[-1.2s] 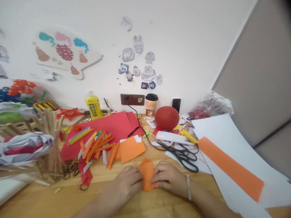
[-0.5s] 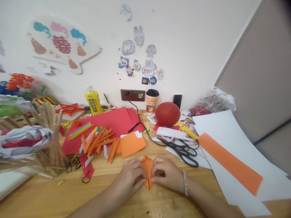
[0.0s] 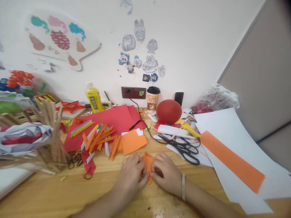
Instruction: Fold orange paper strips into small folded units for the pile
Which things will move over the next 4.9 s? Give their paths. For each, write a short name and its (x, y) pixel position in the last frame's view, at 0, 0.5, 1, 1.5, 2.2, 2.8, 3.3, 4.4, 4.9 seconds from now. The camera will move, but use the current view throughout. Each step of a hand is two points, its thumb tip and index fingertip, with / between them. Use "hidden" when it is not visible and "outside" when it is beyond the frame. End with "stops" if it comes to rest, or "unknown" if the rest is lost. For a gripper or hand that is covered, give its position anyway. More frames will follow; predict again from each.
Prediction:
left hand: (147, 172)/(144, 176) (146, 172)/(143, 175) (142, 166)/(138, 164) (142, 166)/(144, 166) (143, 171)/(144, 171) (142, 165)/(141, 171) (140, 163)/(139, 169) (143, 175)/(146, 169) (139, 176)/(141, 170)
right hand: (152, 173)/(154, 174) (154, 172)/(152, 170) (150, 181)/(152, 167) (162, 168)/(157, 161) (157, 165)/(158, 169) (156, 166)/(158, 167) (155, 162)/(158, 165) (156, 162)/(158, 162) (158, 162)/(156, 158)

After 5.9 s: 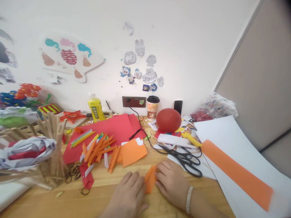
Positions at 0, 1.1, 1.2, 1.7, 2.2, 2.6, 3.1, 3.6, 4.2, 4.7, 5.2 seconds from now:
orange folded paper strip: (150, 179) (148, 176) (148, 175) (148, 175) (146, 176) (148, 174) (148, 174) (149, 174) (155, 172) (153, 173) (146, 174)
left hand: (147, 199)/(145, 185) (140, 178)/(140, 185) (139, 178)/(139, 184) (139, 178)/(140, 181) (134, 178)/(142, 173) (143, 182)/(146, 183) (146, 180)/(147, 181) (143, 173)/(144, 179) (153, 200)/(157, 174) (146, 204)/(151, 177) (135, 179)/(137, 180)
right hand: (155, 179)/(155, 181) (157, 176)/(156, 180) (157, 176)/(157, 179) (155, 174)/(158, 177) (155, 174)/(159, 174) (154, 176)/(156, 177) (153, 175)/(156, 179) (156, 172)/(158, 175) (157, 168)/(161, 170) (158, 170)/(161, 165) (157, 170)/(159, 168)

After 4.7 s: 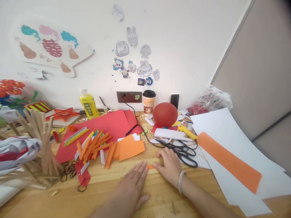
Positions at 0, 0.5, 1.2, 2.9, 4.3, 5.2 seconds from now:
orange folded paper strip: (150, 167) (143, 169) hidden (108, 148) stops
small orange paper sheet: (131, 147) (131, 147) (131, 147) (149, 176) (148, 174) (152, 172)
left hand: (144, 196)/(148, 171) (132, 174)/(134, 175) (114, 153)/(116, 145) unknown
right hand: (155, 163)/(158, 159) (154, 164)/(155, 162) (152, 164)/(153, 165) (155, 176)/(155, 180) (156, 171)/(154, 170) (163, 174)/(156, 166)

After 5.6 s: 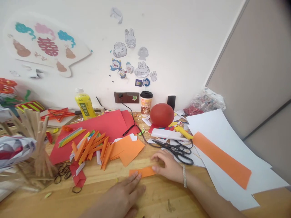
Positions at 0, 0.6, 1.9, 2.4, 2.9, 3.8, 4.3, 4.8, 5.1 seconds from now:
left hand: (131, 207)/(145, 189) (130, 177)/(134, 174) unknown
right hand: (153, 165)/(153, 161) (153, 171)/(152, 165) (147, 185)/(149, 190) (145, 194)/(147, 187) (143, 186)/(147, 183) (143, 187)/(148, 180) (145, 186)/(147, 179) (144, 188)/(146, 175) (148, 187)/(147, 172)

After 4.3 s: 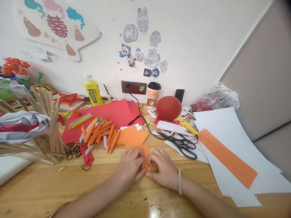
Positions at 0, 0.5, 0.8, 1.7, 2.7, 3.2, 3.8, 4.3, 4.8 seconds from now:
left hand: (143, 169)/(142, 170) (143, 168)/(142, 169) (136, 158)/(141, 156) unknown
right hand: (148, 173)/(150, 167) (146, 174)/(149, 163) (150, 173)/(150, 160) (153, 171)/(150, 175) (148, 166)/(151, 166) (146, 173)/(149, 164) (146, 173)/(149, 161) (152, 158)/(150, 156) (156, 156)/(150, 158)

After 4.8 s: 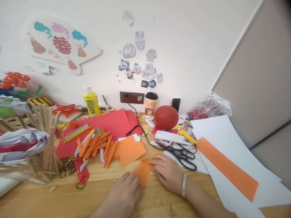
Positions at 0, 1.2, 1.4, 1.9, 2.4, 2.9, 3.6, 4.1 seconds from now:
small orange paper sheet: (143, 172) (145, 169) (145, 168) (146, 168) (145, 168) (141, 180) (143, 166) (144, 169)
left hand: (140, 187)/(138, 194) (135, 171)/(134, 176) (135, 170)/(134, 174) (137, 173)/(141, 172) (127, 180)/(135, 178) (137, 183)/(139, 170) (132, 170)/(135, 170) (133, 168)/(135, 167)
right hand: (155, 169)/(150, 172) (154, 171)/(155, 174) (152, 170)/(155, 174) (152, 169)/(155, 173) (156, 169)/(156, 164) (149, 206)/(140, 190) (153, 174)/(153, 171) (156, 169)/(153, 172)

